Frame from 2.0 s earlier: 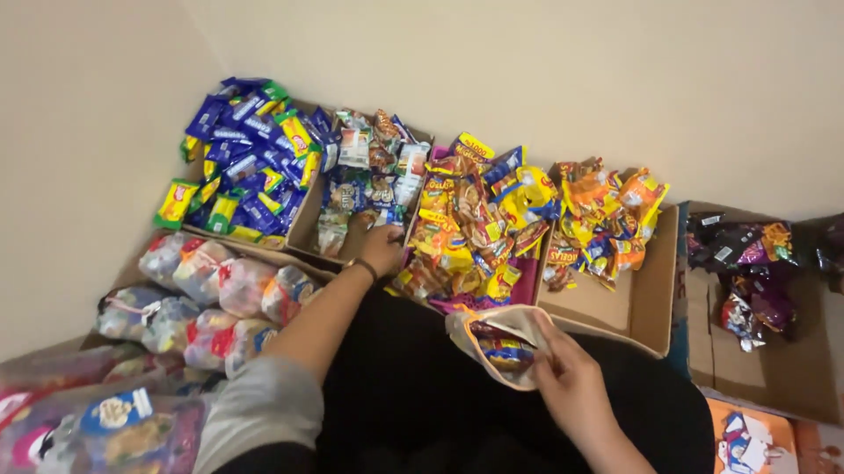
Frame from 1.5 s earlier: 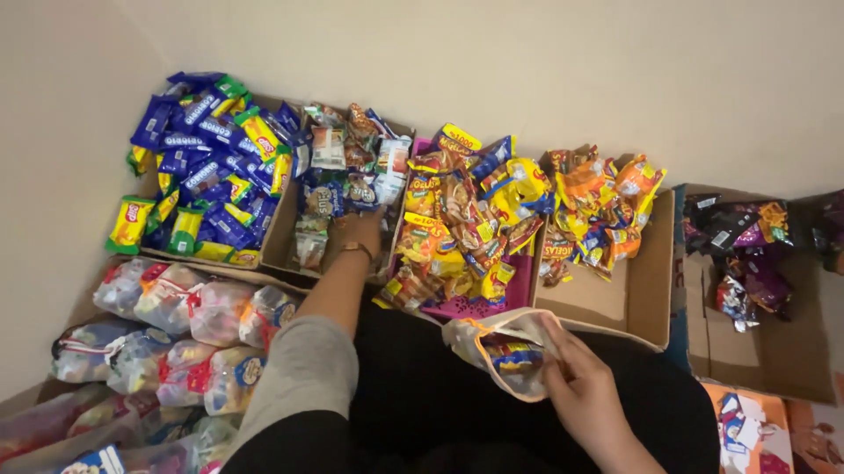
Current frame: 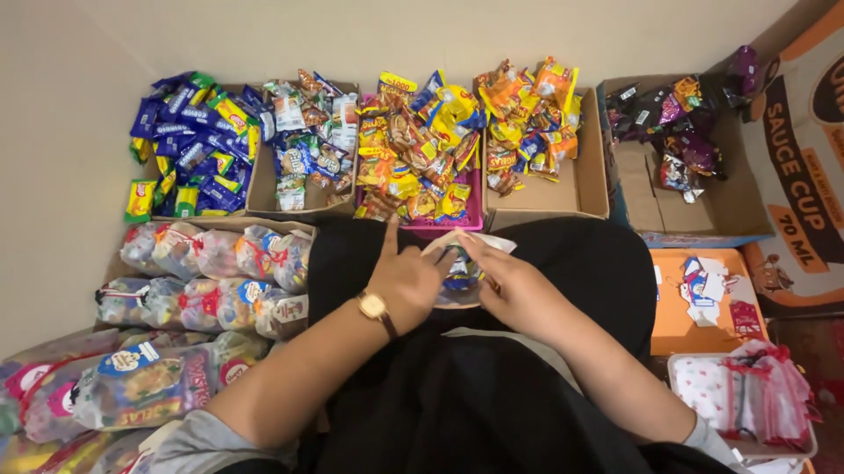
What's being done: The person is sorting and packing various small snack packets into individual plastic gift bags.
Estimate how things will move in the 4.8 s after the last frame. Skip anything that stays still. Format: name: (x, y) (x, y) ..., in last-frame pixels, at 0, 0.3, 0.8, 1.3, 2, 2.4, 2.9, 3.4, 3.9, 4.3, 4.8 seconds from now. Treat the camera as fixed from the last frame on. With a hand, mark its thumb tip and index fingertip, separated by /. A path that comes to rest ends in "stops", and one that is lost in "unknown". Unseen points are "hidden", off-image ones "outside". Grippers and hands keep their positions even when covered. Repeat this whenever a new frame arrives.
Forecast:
clear gift bag with orange drawstring: (462, 269) (455, 259) (456, 251) (435, 229) (403, 218) (392, 208) (395, 208) (436, 234) (468, 262) (478, 269) (483, 307)
blue and white snack packet: (459, 270) (454, 256) (450, 250) (415, 230) (387, 213) (377, 201) (383, 203) (431, 220) (453, 247) (472, 271) hidden
dark blue snack bar: hidden hidden hidden hidden hidden hidden (276, 157) (438, 242) (466, 253) (488, 262) (496, 292)
left hand: (433, 275)/(452, 253) (431, 264)/(432, 262) (430, 266)/(429, 255) (409, 247)/(398, 246) (256, 216)/(233, 197) (244, 203)/(240, 186) (272, 163)/(263, 144) (417, 248)/(431, 230) (483, 265)/(488, 253) (452, 333)/(452, 273) (430, 308)/(437, 301)
right hand: (480, 289)/(457, 242) (491, 273)/(463, 238) (494, 254)/(471, 231) (472, 244)/(456, 193) (438, 231)/(423, 188) (424, 224)/(409, 177) (434, 225)/(418, 181) (471, 260)/(454, 202) (483, 281)/(467, 230) (510, 284)/(494, 233) (540, 288)/(529, 244)

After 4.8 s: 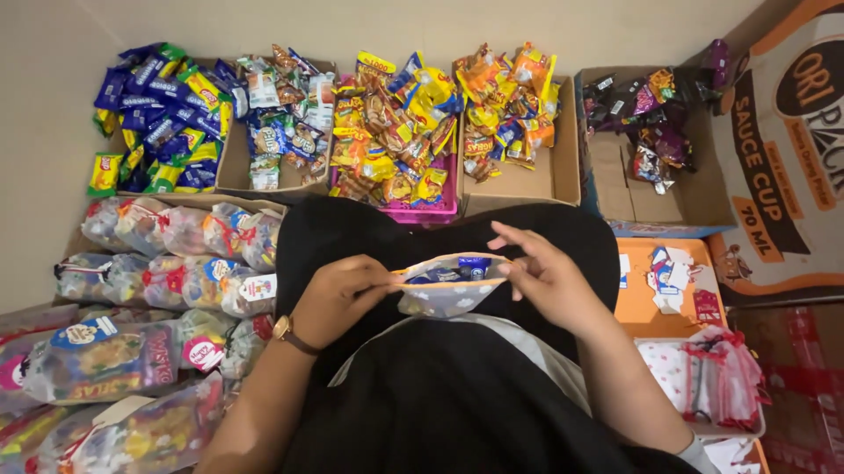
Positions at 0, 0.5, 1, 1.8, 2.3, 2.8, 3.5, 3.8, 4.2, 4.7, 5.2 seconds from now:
clear gift bag with orange drawstring: (448, 284) (440, 274) (420, 287) (454, 294) (467, 263) (476, 259) (487, 252) (490, 260) (497, 263) (476, 272) (480, 279)
pink birthday gift tag: hidden hidden hidden hidden hidden hidden (651, 280) (658, 269) (660, 238) (534, 265) (531, 277)
left hand: (395, 285)/(402, 278) (385, 272)/(392, 264) (371, 282)/(356, 279) (432, 278)/(423, 275) (440, 261)/(440, 255) (451, 254)/(449, 249) (463, 251)/(462, 246) (466, 254)/(463, 250) (471, 255)/(466, 252) (453, 261)/(452, 257) (454, 271)/(455, 268)
right hand: (505, 268)/(496, 223) (532, 263)/(506, 242) (451, 323)/(445, 298) (493, 292)/(495, 293) (698, 233)/(675, 250) (582, 279)/(585, 271) (656, 285)/(659, 286) (670, 267)/(668, 263) (667, 235)/(666, 222) (546, 272)/(528, 234) (532, 264)/(535, 256)

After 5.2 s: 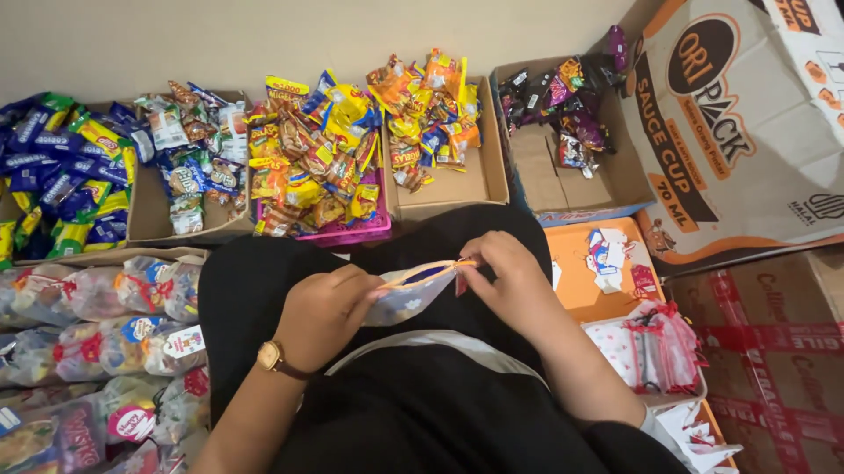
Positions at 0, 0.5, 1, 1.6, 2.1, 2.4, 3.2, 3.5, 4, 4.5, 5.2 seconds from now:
clear gift bag with orange drawstring: (409, 292) (431, 312) (438, 311) (451, 299) (462, 274) (457, 303) (446, 306) (454, 318) (455, 313) (460, 318) (440, 303)
pink birthday gift tag: (460, 282) (483, 321) (488, 288) (507, 283) (538, 266) (498, 313) (478, 329) hidden hidden hidden (474, 332)
left hand: (380, 288)/(381, 286) (391, 302)/(394, 298) (400, 302)/(404, 304) (368, 294)/(361, 298) (328, 264)/(304, 297) (395, 288)/(408, 304) (455, 268)/(467, 262) (438, 273)/(442, 210) (449, 284)/(471, 236) (466, 284)/(478, 274) (395, 215)/(405, 230)
right hand: (460, 268)/(461, 260) (487, 288)/(476, 287) (487, 270)/(475, 250) (540, 245)/(536, 231) (655, 213)/(665, 214) (586, 268)/(589, 258) (461, 285)/(449, 288) (468, 289)/(467, 308) (488, 305)/(485, 305) (490, 287)/(478, 283) (499, 331)/(487, 328)

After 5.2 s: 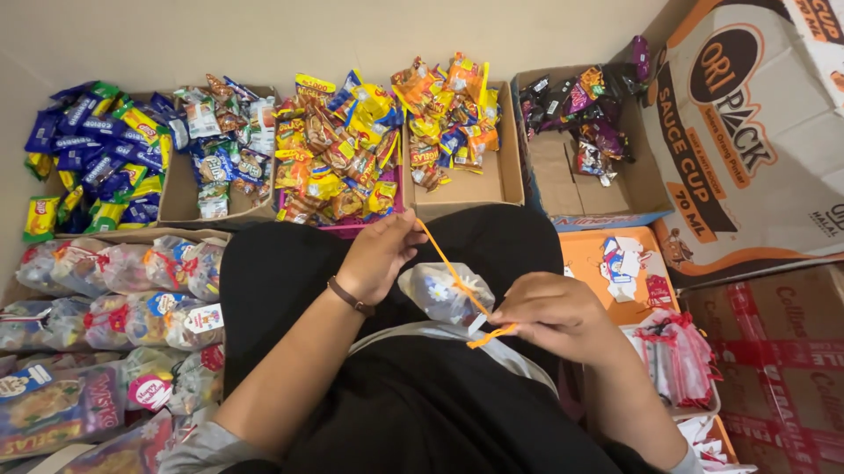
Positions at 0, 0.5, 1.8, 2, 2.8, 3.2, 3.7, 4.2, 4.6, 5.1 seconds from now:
clear gift bag with orange drawstring: (446, 292) (452, 305) (473, 295) (461, 284) (147, 379) (112, 392) (99, 393) stops
pink birthday gift tag: (477, 323) hidden (476, 321) (447, 306) (117, 397) (110, 385) stops
left hand: (409, 212)/(418, 227) (478, 290)/(483, 280) (466, 277)/(475, 263) (453, 278)/(461, 256) (87, 397)/(60, 381) (186, 374)/(176, 346) (257, 291)/(236, 264) (317, 272)/(288, 243) (319, 272)/(285, 247) (318, 272)/(283, 249)
right hand: (502, 325)/(490, 321) (487, 319)/(479, 309) (496, 292)/(495, 269) (470, 309)/(484, 226) (458, 279)/(457, 233) (482, 261)/(487, 220) (629, 282)/(650, 233) (642, 347)/(673, 365) (624, 364)/(624, 367) (630, 360)/(633, 363)

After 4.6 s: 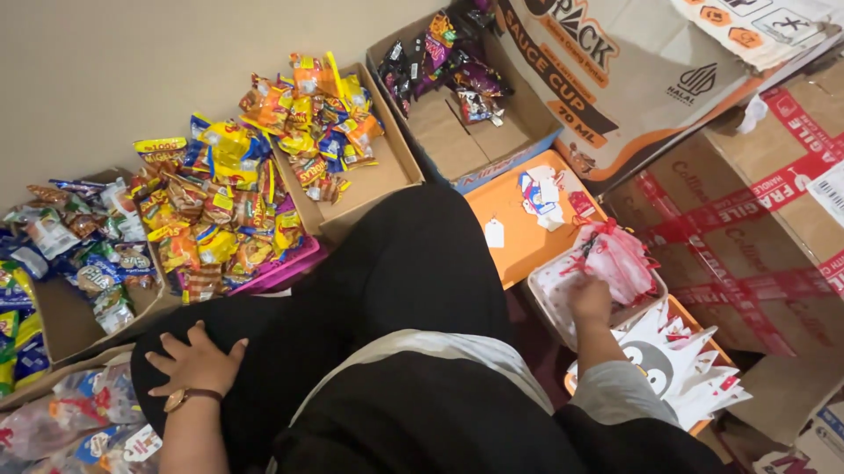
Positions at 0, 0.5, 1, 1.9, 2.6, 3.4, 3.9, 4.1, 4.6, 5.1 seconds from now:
clear gift bag with pink drawstring: (574, 290) (577, 287) (519, 203) (365, 190) (342, 233) (315, 215) (340, 229) (333, 263) (313, 294) (325, 292)
purple and black snack packet: hidden hidden hidden hidden (436, 24) (436, 91) (413, 155) (342, 246) (309, 293) hidden
left hand: (243, 339)/(198, 330) (243, 339)/(197, 332) (269, 333)/(227, 312) (336, 251)/(342, 229) (321, 235)/(322, 236) (290, 237)/(296, 200) (317, 260)/(321, 198) (321, 274)/(323, 212) (310, 317)/(302, 243) (344, 340)/(357, 279)
right hand: (576, 284)/(578, 285) (580, 278)/(584, 279) (559, 206)/(556, 217) (364, 252)/(364, 254) (341, 160)/(322, 124) (440, 96)/(460, 78) (415, 167)/(433, 98) (374, 257)/(367, 221) (341, 315)/(322, 292) (334, 330)/(322, 317)

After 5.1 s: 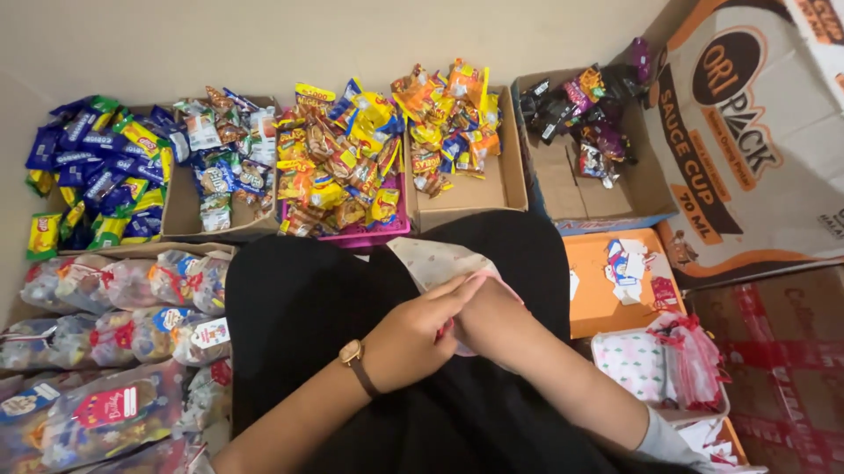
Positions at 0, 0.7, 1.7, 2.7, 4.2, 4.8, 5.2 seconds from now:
clear gift bag with pink drawstring: (446, 276) (422, 307) (380, 253) (356, 244) (360, 300) (333, 310) (340, 317)
purple and black snack packet: hidden hidden (366, 234) (338, 223) (333, 337) hidden hidden
yellow and brown snack packet: hidden hidden (389, 188) (384, 183) (386, 282) (344, 301) (334, 320)
left hand: (444, 325)/(484, 276) (408, 348)/(448, 289) (348, 279)/(372, 225) (326, 272)/(349, 210) (359, 322)/(345, 277) (328, 332)/(332, 284) (309, 323)/(317, 306)
right hand: (433, 313)/(424, 297) (397, 319)/(384, 307) (391, 195)/(387, 197) (398, 189)/(394, 170) (387, 309)/(365, 267) (335, 310)/(326, 285) (349, 327)/(356, 327)

